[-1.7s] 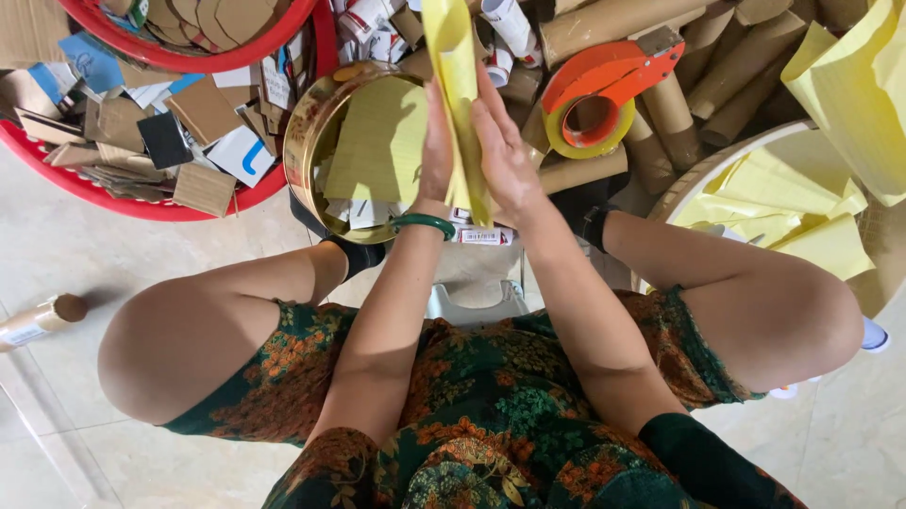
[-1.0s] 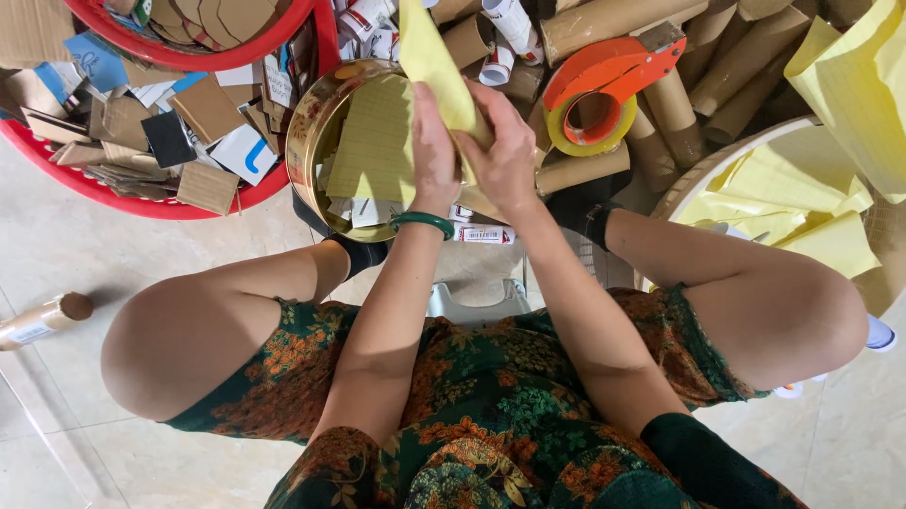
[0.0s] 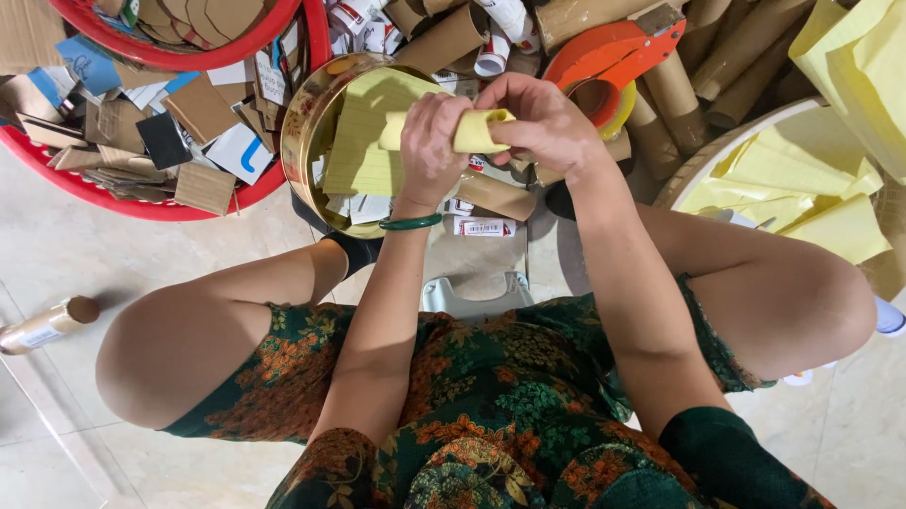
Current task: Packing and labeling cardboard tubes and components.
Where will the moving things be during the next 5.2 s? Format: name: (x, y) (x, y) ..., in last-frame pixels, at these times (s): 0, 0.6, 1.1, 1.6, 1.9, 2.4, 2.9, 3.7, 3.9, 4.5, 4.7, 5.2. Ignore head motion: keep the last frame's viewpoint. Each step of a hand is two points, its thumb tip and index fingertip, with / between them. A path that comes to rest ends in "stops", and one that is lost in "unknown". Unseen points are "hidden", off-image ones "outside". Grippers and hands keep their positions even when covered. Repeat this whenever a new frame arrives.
yellow lined paper sheet: (450, 130) (444, 128) (439, 140) (517, 88) (614, 67) (579, 101) (564, 95) (500, 166) (498, 173) (496, 168) (493, 173) (500, 183)
brown cardboard tube: (495, 195) (495, 195) (495, 195) (495, 195) (512, 188) (505, 158) (509, 156) (493, 187) (495, 190) (504, 189) stops
left hand: (472, 116)/(464, 101) (468, 130)/(458, 97) (401, 82)/(423, 81) (426, 84)/(478, 73) (489, 189)/(501, 166) (487, 173)/(484, 132) (502, 169)/(484, 123) (498, 190)/(483, 148) (498, 195)/(483, 149) (493, 166)/(490, 145) (488, 173)/(495, 156) (489, 178)/(496, 161)
right hand: (489, 124)/(480, 105) (480, 103)/(485, 107) (468, 127)/(443, 101) (471, 113)/(488, 68) (574, 61)/(586, 64) (591, 91)/(600, 69) (541, 121)/(556, 89) (500, 195)/(493, 149) (504, 196)/(490, 153) (502, 172)/(514, 154) (502, 176)/(509, 162) (498, 173)/(503, 164)

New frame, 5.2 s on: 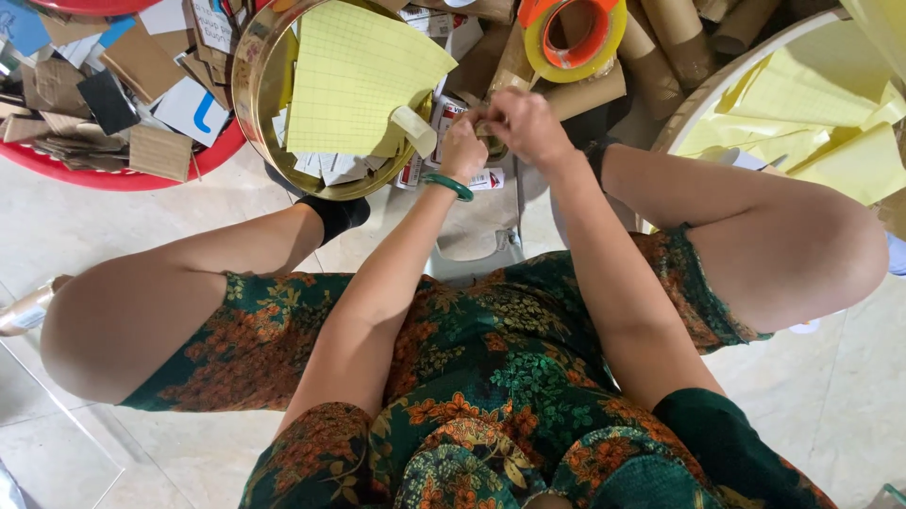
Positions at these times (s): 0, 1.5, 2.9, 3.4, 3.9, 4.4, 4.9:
orange tape dispenser: (572, 25) (629, 15) (559, 123) (547, 129) (608, 131) (549, 141) (553, 135)
left hand: (480, 133)/(486, 114) outside (466, 92)/(484, 97) (455, 112)/(459, 116) (431, 155)/(432, 157) (460, 127)/(441, 114) (495, 161)/(472, 119)
right hand: (488, 127)/(492, 116) (648, 40)/(633, 17) (587, 149)/(603, 130) (584, 151)/(591, 107) (615, 158)/(620, 112) (556, 168)/(551, 132) (537, 178)/(553, 134)

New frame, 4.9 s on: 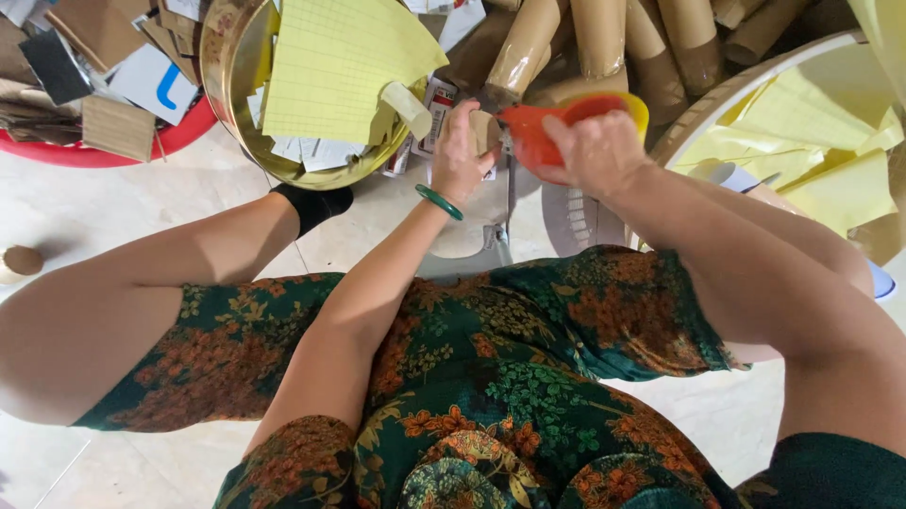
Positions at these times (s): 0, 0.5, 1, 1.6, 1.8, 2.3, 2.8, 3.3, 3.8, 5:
brown cardboard tube: (483, 134) (473, 139) (473, 139) (473, 139) (473, 139) (480, 107) (438, 71) (394, 19) (371, 40) hidden
orange tape dispenser: (566, 134) (574, 115) (559, 118) (550, 132) (554, 125) (583, 68) hidden hidden hidden hidden
round cardboard cap: (484, 133) (474, 135) (474, 135) (474, 135) (474, 135) (445, 95) (407, 45) outside (371, 24) hidden
white shipping label: (406, 109) (406, 109) (406, 109) (406, 109) (406, 109) (406, 109) (413, 111) (417, 113) (420, 114) (402, 14)
left hand: (496, 152)/(477, 106) (488, 142)/(473, 76) (462, 112)/(467, 114) (445, 134)/(446, 132) (459, 141)/(439, 118) (489, 107)/(480, 82) (390, 8)/(390, 6) outside (402, 53)/(352, 26) (444, 23)/outside
right hand: (540, 174)/(559, 130) (598, 131)/(586, 84) (590, 135)/(571, 86) (553, 158)/(560, 106) (554, 148)/(559, 98) (562, 132)/(572, 65) outside (401, 94)/(421, 25) (435, 114)/(437, 97) (466, 67)/(465, 68)

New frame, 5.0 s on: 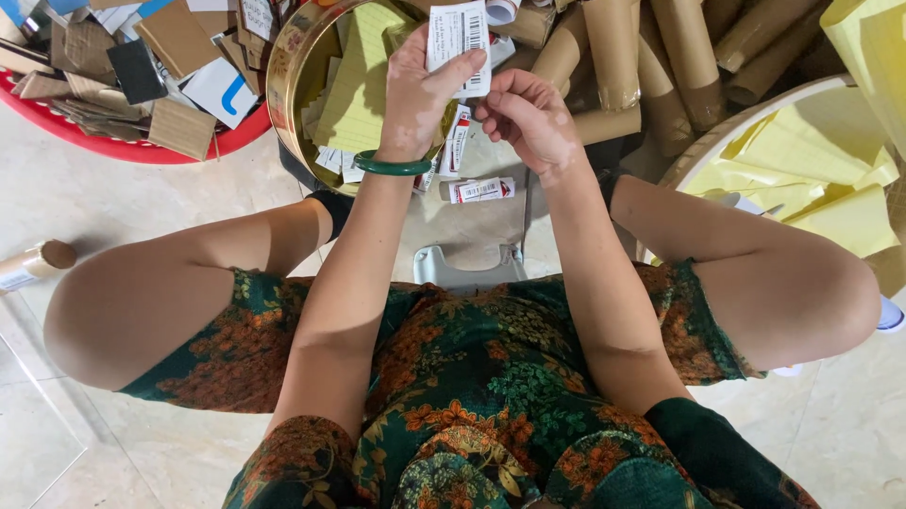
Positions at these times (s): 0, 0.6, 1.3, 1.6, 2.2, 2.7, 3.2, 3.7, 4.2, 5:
brown cardboard tube: hidden hidden (414, 50) (414, 50) (414, 50) (414, 50) (411, 58) (408, 62) (452, 88) (459, 77)
white shipping label: (459, 49) (463, 52) (503, 79) (517, 50) (504, 92) (499, 91) (524, 89) (504, 72) (478, 89) (468, 82)
white label backing paper: hidden hidden hidden hidden hidden (483, 57) (433, 20) hidden hidden hidden
left hand: (477, 56)/(469, 35) (480, 62)/(470, 36) (498, 82)/(502, 68) (492, 82)/(492, 73) (489, 87)/(498, 71) (451, 53)/(457, 50) (449, 54)/(450, 45) (426, 92)/(373, 60) (428, 87)/(446, 71) (457, 76)/(449, 55)
right hand: (494, 96)/(492, 96) (494, 96)/(493, 98) (507, 79)/(505, 82) (500, 82)/(501, 86) (504, 77)/(504, 86) (521, 78)/(523, 79) (536, 67)/(529, 58) (531, 76)/(534, 70) (509, 90)/(509, 84) (497, 81)/(526, 50)

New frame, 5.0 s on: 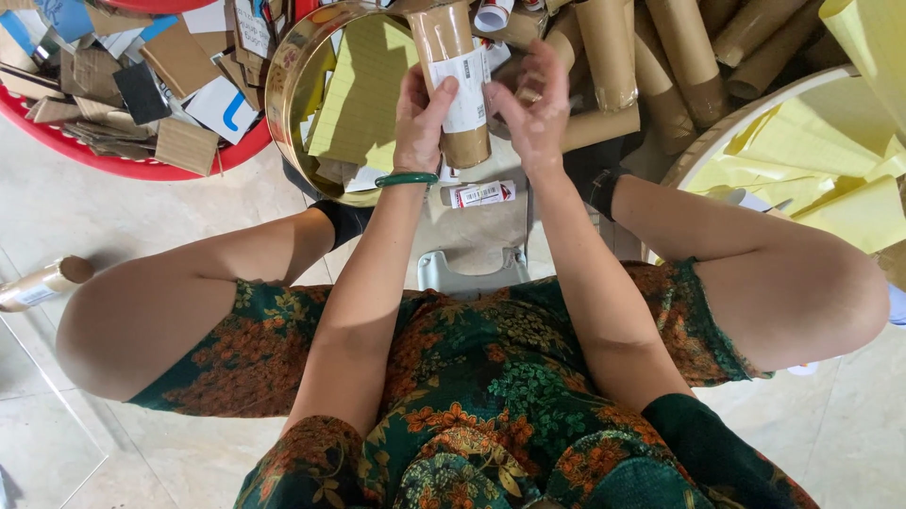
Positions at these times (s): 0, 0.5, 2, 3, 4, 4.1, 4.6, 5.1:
brown cardboard tube: (453, 85) (515, 55) hidden (46, 253) stops
white shipping label: (462, 89) (515, 70) hidden (33, 256) stops
rolled Vietnam flag stickers: hidden hidden hidden (427, 26) (438, 64) (437, 62) (450, 61) (393, 32)
curled white paper label: hidden hidden hidden hidden hidden hidden (457, 55) (457, 92)
left hand: (453, 84)/(445, 64) (474, 77)/(470, 50) (427, 50)/(457, 35) (415, 17)/outside (431, 47)/(451, 66) (437, 48)/(447, 53) (451, 52)/(453, 39) (429, 58)/(403, 35)
right hand: (492, 87)/(519, 55) (506, 63)/(509, 44) outside (490, 60)/(484, 56) (503, 77)/(512, 66) (477, 91)/(483, 80) (462, 69)/(473, 52) (469, 78)/(477, 73)

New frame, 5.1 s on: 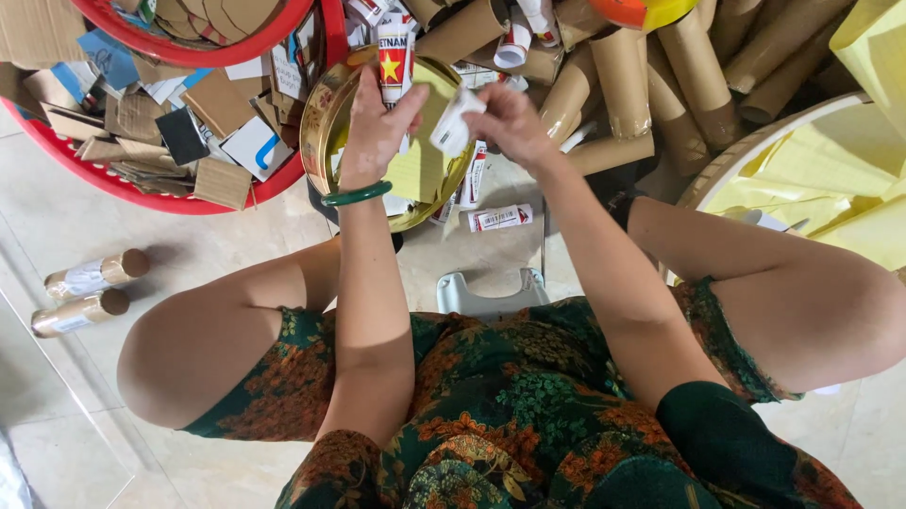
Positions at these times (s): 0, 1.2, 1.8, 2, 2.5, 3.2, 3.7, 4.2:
rolled Vietnam flag stickers: (395, 73) (474, 82) (494, 94) (498, 90) (555, 92) hidden hidden hidden
yellow lined paper sheet: (411, 158) (481, 72) (466, 77) (461, 63) (508, 67) (483, 82) (453, 85) (500, 105)
left hand: (427, 94)/(405, 75) (479, 82)/(473, 69) (478, 85)/(484, 69) (486, 91)/(485, 72) (360, 75)/(345, 49) (463, 80)/(488, 67) (451, 72)/(458, 63) (489, 119)/(471, 92)
right hand: (467, 110)/(475, 105) (533, 98)/(534, 103) (540, 78)/(519, 68) (503, 95)/(500, 68) (562, 71)/(555, 37) (486, 97)/(498, 53) (470, 122)/(472, 92) (537, 74)/(518, 77)

